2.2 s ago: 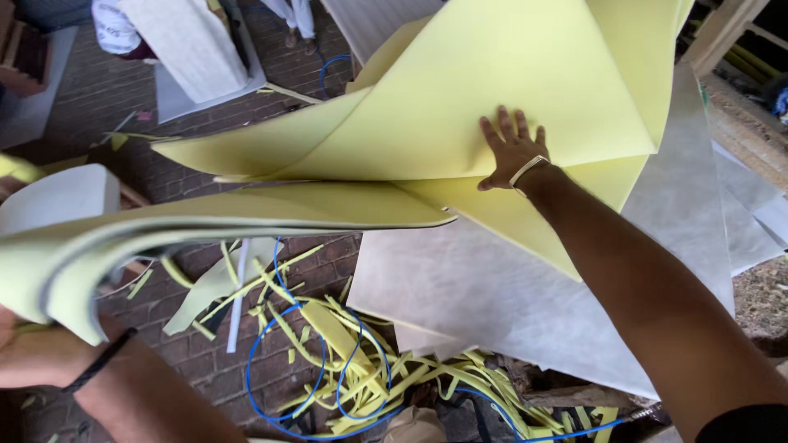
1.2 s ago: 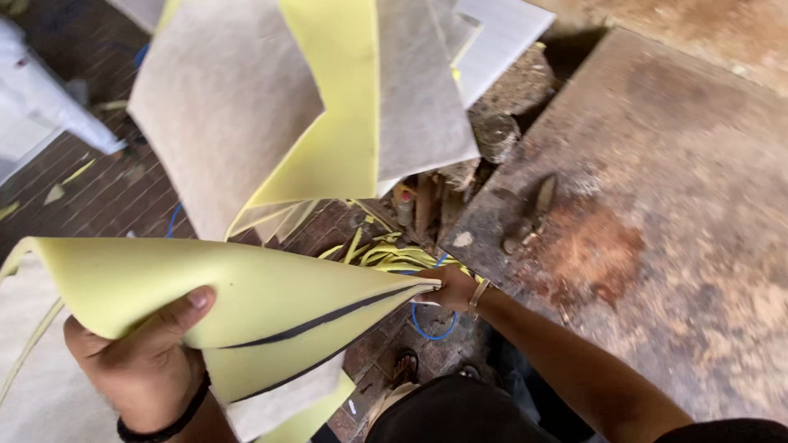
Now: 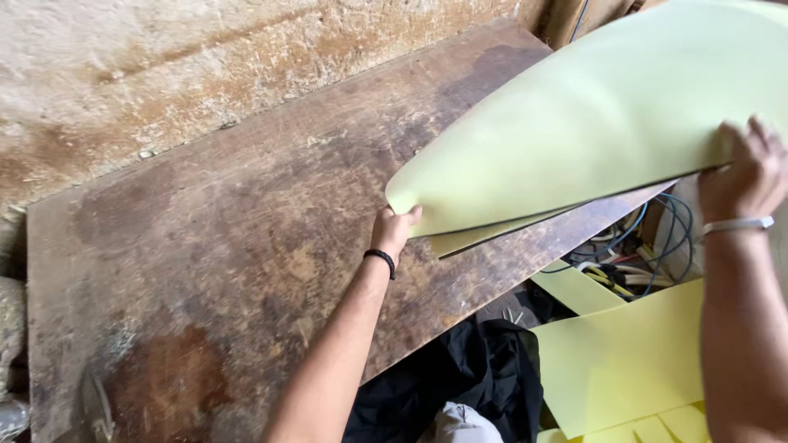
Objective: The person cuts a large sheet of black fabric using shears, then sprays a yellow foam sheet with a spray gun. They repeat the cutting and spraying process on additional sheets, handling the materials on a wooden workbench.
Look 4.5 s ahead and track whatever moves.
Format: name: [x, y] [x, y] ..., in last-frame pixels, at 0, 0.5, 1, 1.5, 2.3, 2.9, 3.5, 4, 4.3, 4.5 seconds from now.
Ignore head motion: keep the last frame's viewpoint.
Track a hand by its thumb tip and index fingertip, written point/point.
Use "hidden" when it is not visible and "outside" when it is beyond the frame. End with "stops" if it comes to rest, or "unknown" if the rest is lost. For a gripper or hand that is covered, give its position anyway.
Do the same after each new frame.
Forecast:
yellow foam sheet: [591, 123] [459, 152] [317, 273] [298, 270] [307, 282] stops
yellow foam sheet: [505, 230] [546, 100] [481, 115] [458, 119] [500, 110] stops
metal spray gun: [12, 416] [12, 416] [12, 416] [12, 416] [12, 416] [12, 416] [2, 412] outside [1, 370] [132, 285]
left hand: [419, 210]/[419, 205] [398, 202]/[399, 200] [208, 400]/[202, 407] [187, 426]/[182, 431] outside [112, 414]/[62, 422] [30, 398]/outside outside outside [161, 418]/[164, 401]

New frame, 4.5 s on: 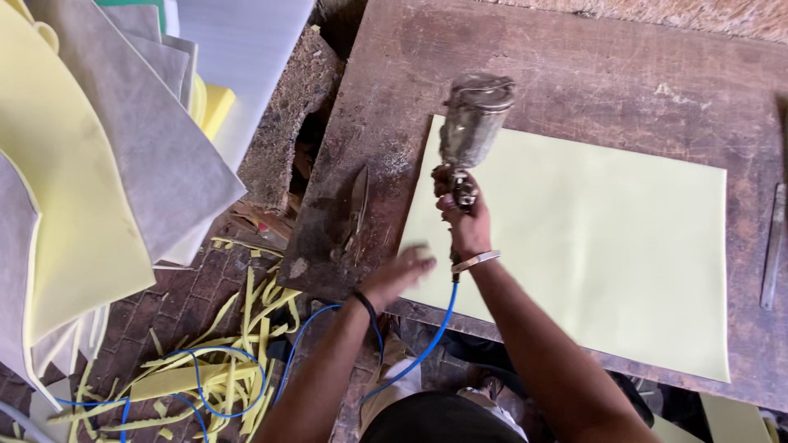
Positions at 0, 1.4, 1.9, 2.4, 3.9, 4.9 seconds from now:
metal spray gun: [470, 133] [772, 153] outside outside [575, 250] [764, 310]
blue air hose: [425, 351] [558, 329] [645, 367] outside [423, 415] [521, 434]
left hand: [435, 269]/[421, 246] [466, 331]/[462, 335] [509, 351]/[499, 365] [524, 360]/[518, 356] [337, 331]/[335, 320] [439, 323]/[436, 315]
right hand: [443, 199]/[457, 174] [700, 193]/[700, 195] outside outside [527, 309]/[550, 287] [681, 355]/[712, 329]

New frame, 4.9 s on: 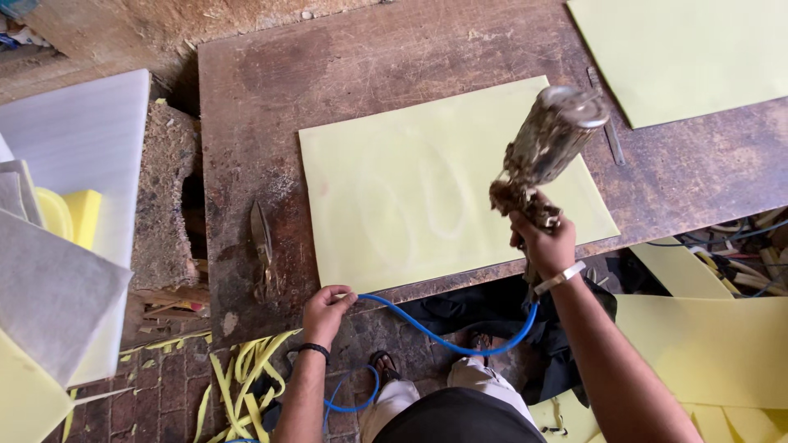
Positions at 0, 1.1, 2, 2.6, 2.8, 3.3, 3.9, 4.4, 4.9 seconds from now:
metal spray gun: [542, 154] [665, 194] [444, 151] [533, 185] [545, 204] [632, 138] [695, 178] [463, 154] [208, 207]
blue air hose: [449, 345] [492, 371] [409, 340] [437, 344] [457, 367] [476, 341] [514, 371] [419, 364] [281, 415]
left hand: [356, 296]/[352, 292] [440, 287]/[434, 279] [285, 333]/[280, 329] [329, 314]/[325, 310] [368, 309]/[364, 300] [397, 294]/[393, 289] [463, 306]/[456, 298] [436, 310]/[421, 268] [236, 288]/[228, 276]
right hand: [515, 215]/[528, 187] [621, 249]/[631, 227] [428, 226]/[436, 192] [497, 250]/[515, 219] [523, 266]/[533, 236] [585, 206]/[602, 178] [649, 236]/[664, 213] [443, 216]/[457, 188] [257, 285]/[246, 230]

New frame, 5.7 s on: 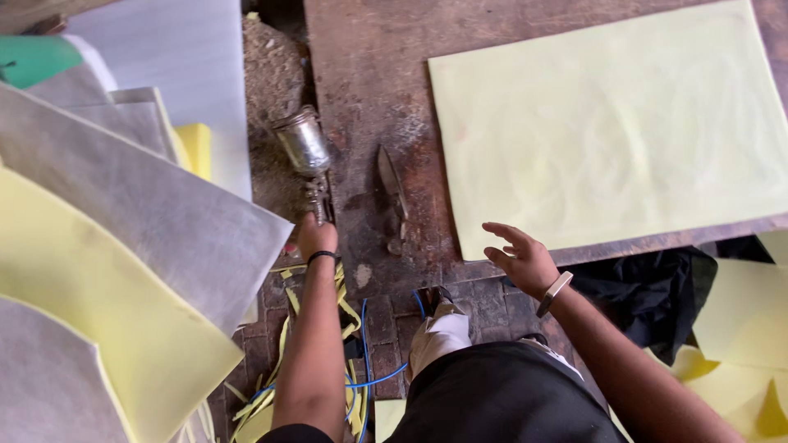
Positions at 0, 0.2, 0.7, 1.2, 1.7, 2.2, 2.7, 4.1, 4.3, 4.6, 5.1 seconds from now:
metal spray gun: [307, 154] [302, 149] [295, 142] stops
blue air hose: [367, 369] [382, 354] [370, 277] stops
black fabric sheet: [640, 295] [640, 295] [640, 295] [640, 295] [705, 274] outside outside outside outside outside [657, 110]
left hand: [322, 223]/[319, 216] [321, 227]/[314, 214] [545, 242]/[554, 231] [608, 292]/[614, 282] [626, 290]/[632, 291] outside [648, 329]/[645, 318] [424, 287]/[422, 276] [408, 215]/[405, 206] [396, 63]/[380, 63] [393, 60]/[381, 61]
right hand: [486, 252]/[486, 226] [566, 263]/[572, 241] [718, 373]/[717, 360] [683, 342]/[682, 335] [682, 348]/[680, 342] [727, 343]/[700, 340] outside outside outside outside unknown

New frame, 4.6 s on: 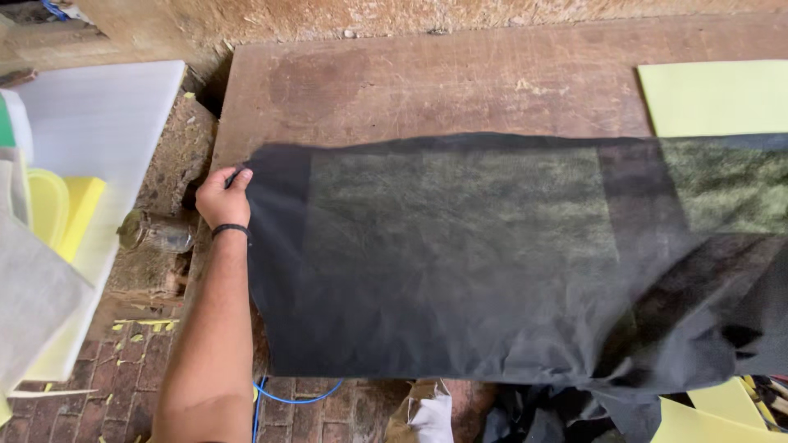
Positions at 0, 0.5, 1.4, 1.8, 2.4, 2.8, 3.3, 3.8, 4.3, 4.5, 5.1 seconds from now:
black fabric sheet: [517, 258] [496, 259] [467, 252] [453, 243] [429, 240] [446, 232] [506, 271] [520, 262] [524, 246] [522, 245] [544, 237]
left hand: [246, 172]/[231, 171] [284, 160]/[274, 160] [305, 166]/[297, 167] [302, 228]/[294, 231] [267, 301]/[262, 308] [281, 303]/[269, 302] [439, 237]/[426, 200] [563, 287]/[569, 252] [573, 290]/[565, 248] [643, 331]/[648, 291] [679, 360]/[699, 328]

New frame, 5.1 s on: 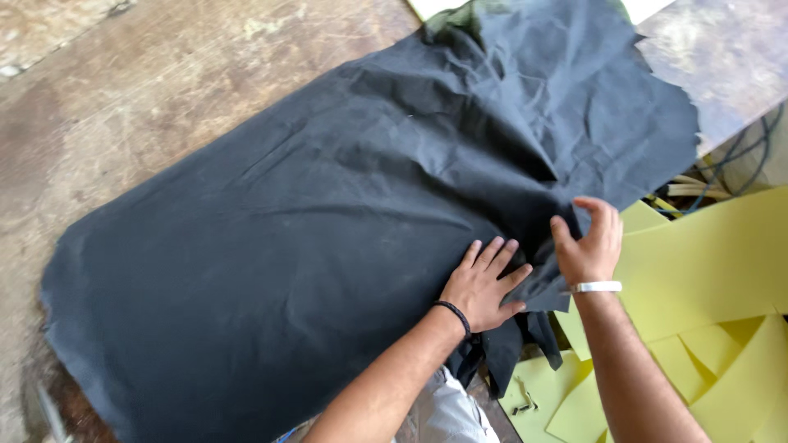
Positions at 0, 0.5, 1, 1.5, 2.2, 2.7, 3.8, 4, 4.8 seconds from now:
black fabric sheet: [382, 203] [379, 206] [370, 190] [383, 190] [381, 175] [402, 190] [372, 232] [351, 231] [364, 193]
left hand: [518, 303]/[525, 259] [297, 212]/[272, 183] [294, 208]/[263, 179] [287, 149]/[271, 120] [288, 144]/[270, 116] [274, 197]/[246, 169] [240, 379]/[191, 377] [231, 353]/[187, 343] [158, 200]/[107, 189]
right hand: [557, 218]/[575, 204] [408, 75]/[397, 45] [406, 32]/[400, 26] [314, 175]/[306, 153] [329, 98]/[348, 57] [363, 105]/[388, 65] [396, 232]/[412, 186] [321, 207]/[335, 161] [363, 51]/[401, 13]

